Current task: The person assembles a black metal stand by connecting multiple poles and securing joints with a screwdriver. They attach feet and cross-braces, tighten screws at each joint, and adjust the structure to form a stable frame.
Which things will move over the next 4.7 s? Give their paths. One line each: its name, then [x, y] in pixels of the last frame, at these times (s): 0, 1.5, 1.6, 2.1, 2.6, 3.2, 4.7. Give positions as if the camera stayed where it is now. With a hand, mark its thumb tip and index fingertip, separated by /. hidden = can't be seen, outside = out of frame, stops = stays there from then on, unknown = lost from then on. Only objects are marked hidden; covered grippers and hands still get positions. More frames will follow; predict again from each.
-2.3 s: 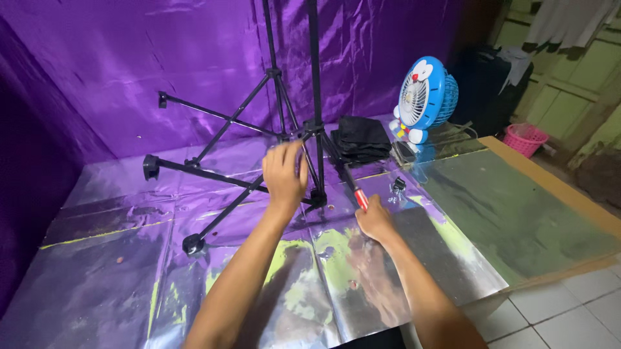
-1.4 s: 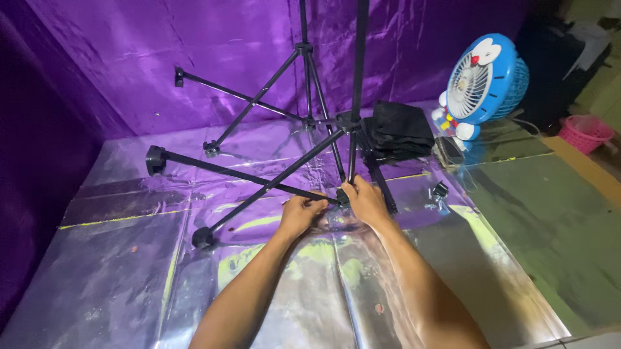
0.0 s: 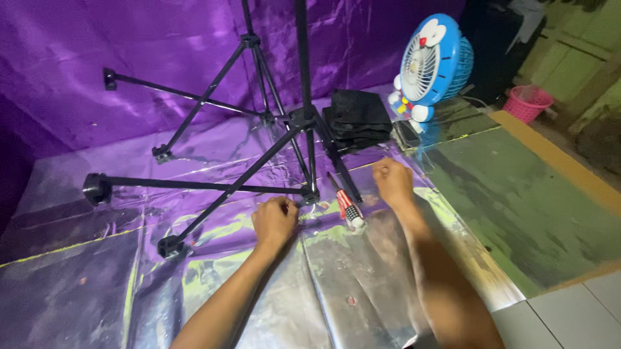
black metal folding stand frame: [257, 150] [257, 150] [257, 150] [260, 145] [238, 156] [213, 173] [216, 170]
left hand: [296, 203]/[292, 206] [321, 200]/[316, 208] [305, 202]/[300, 207] [298, 185]/[299, 188] [286, 191]/[287, 193] [275, 197]/[274, 192] [254, 183]/[257, 178]
right hand: [378, 172]/[377, 169] [376, 170]/[377, 170] [357, 167]/[358, 167] [319, 156]/[316, 159] [307, 155]/[305, 161] [286, 154]/[286, 153] [277, 171]/[283, 167]

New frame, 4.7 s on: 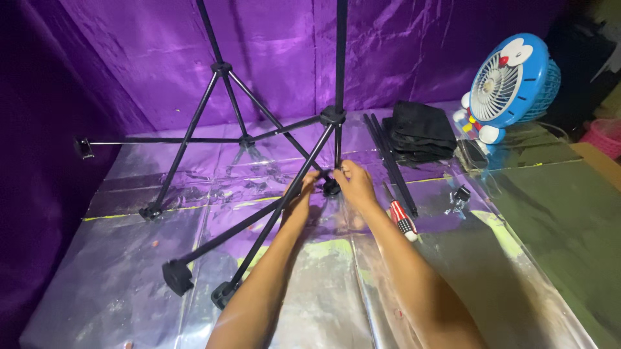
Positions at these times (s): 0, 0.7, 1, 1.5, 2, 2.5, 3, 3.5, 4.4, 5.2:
black metal folding stand frame: [281, 160] [282, 159] [277, 156] [257, 150] [221, 157] [230, 164] [261, 163] [267, 164] [264, 168] [268, 175]
left hand: [311, 179]/[314, 175] [315, 188]/[318, 188] [318, 190]/[320, 190] [304, 192]/[314, 195] [289, 199]/[300, 207] [301, 207]/[309, 213] [327, 205]/[336, 212] [331, 205]/[338, 212] [332, 208]/[336, 216] [341, 214]/[340, 222]
right hand: [334, 171]/[339, 168] [334, 176]/[340, 175] [333, 178]/[339, 178] [327, 179]/[334, 177] [312, 196]/[324, 198] [341, 205]/[344, 194] [371, 248]/[366, 238] [373, 242]/[373, 231] [365, 237]/[371, 240] [359, 240]/[368, 249]

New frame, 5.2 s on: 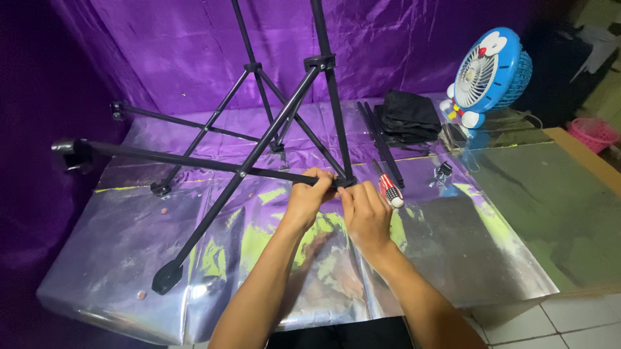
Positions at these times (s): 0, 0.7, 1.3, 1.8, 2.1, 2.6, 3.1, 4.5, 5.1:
black metal folding stand frame: [267, 131] [271, 137] [270, 136] [271, 136] [272, 135] [280, 130] [268, 109] hidden [274, 110]
screwdriver with stars-and-stripes handle: [388, 186] [388, 186] [388, 186] [388, 186] [388, 186] [388, 186] [389, 186] [421, 177] [407, 176]
left hand: [330, 173]/[329, 181] [327, 178]/[330, 184] [323, 181]/[328, 184] [325, 180]/[329, 185] [326, 180]/[330, 185] [342, 174]/[348, 166] [340, 160]/[345, 156] unknown
right hand: [343, 187]/[351, 194] [343, 197]/[346, 190] [347, 192]/[350, 187] [345, 190]/[347, 187] [346, 190]/[355, 187] [380, 171]/[381, 176] [389, 201]/[399, 186] [444, 180]/[457, 167] [417, 183]/[428, 171]

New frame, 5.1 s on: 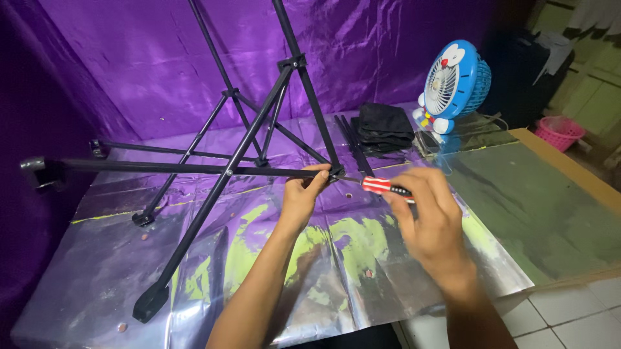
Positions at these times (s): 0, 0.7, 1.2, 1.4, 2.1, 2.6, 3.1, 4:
black metal folding stand frame: [250, 130] [255, 131] [251, 129] [251, 128] [254, 132] [261, 135] [256, 136] [261, 138]
screwdriver with stars-and-stripes handle: [378, 186] [379, 192] [380, 187] [378, 187] [376, 191] [373, 192] [373, 196] [373, 200]
right hand: [389, 192]/[398, 180] [386, 204]/[401, 189] [388, 195]/[404, 183] [386, 194]/[401, 179] [385, 199]/[400, 192] [378, 203]/[390, 191] [378, 207]/[386, 191] [381, 209]/[397, 193]

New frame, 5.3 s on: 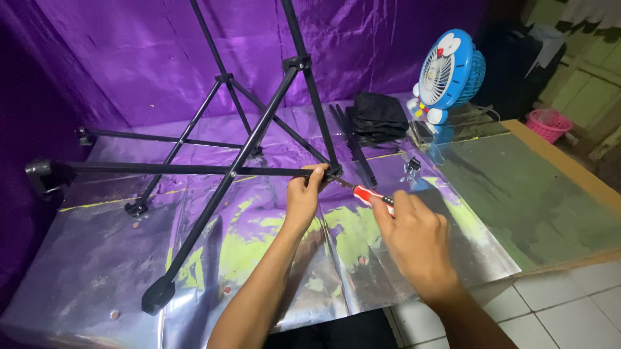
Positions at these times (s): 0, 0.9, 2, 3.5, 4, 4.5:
black metal folding stand frame: [255, 130] [257, 137] [278, 151] [290, 125] [279, 107] [263, 100]
screwdriver with stars-and-stripes handle: [367, 196] [370, 200] [385, 199] stops
left hand: [319, 170]/[327, 171] [320, 173]/[327, 173] [346, 177]/[348, 173] [214, 153]/[195, 149] [215, 119]/[217, 121] [218, 111]/[214, 108]
right hand: [375, 204]/[393, 210] [379, 214]/[392, 206] [312, 211]/[329, 176] [339, 154]/[343, 144] [324, 123]/[329, 122] [301, 108]/[308, 105]

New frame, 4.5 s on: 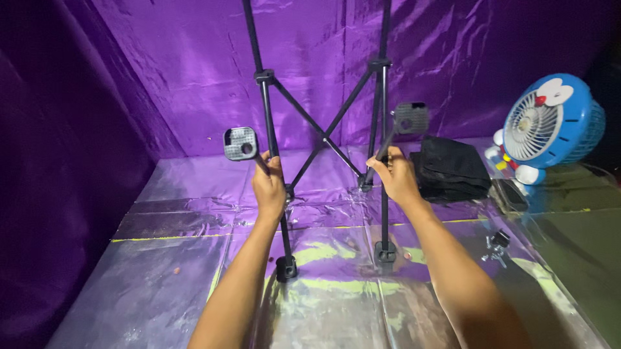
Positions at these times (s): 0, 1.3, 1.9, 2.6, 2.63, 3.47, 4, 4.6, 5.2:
black metal folding stand frame: [325, 147] [330, 142] [338, 147] [344, 147] [345, 148] [331, 161] [331, 161] [333, 153] [335, 152]
pair of black cross-brace poles: [442, 220] [442, 220] [435, 209] [449, 198] [452, 186] [523, 186] [473, 203] [497, 166] [481, 168]
left hand: [276, 158]/[272, 154] [299, 197]/[282, 187] [399, 229]/[385, 211] [399, 234]/[389, 217] [399, 234]/[389, 216] [310, 243]/[313, 233] [284, 266]/[290, 248] [313, 246]/[302, 238] [408, 258]/[384, 231]
right hand: [370, 161]/[377, 157] [387, 188]/[393, 178] [431, 229]/[440, 225] [445, 219]/[442, 224] [448, 217]/[443, 221] [413, 247]/[409, 246] [395, 228]/[393, 228] [435, 208]/[436, 216] [420, 218]/[419, 219]

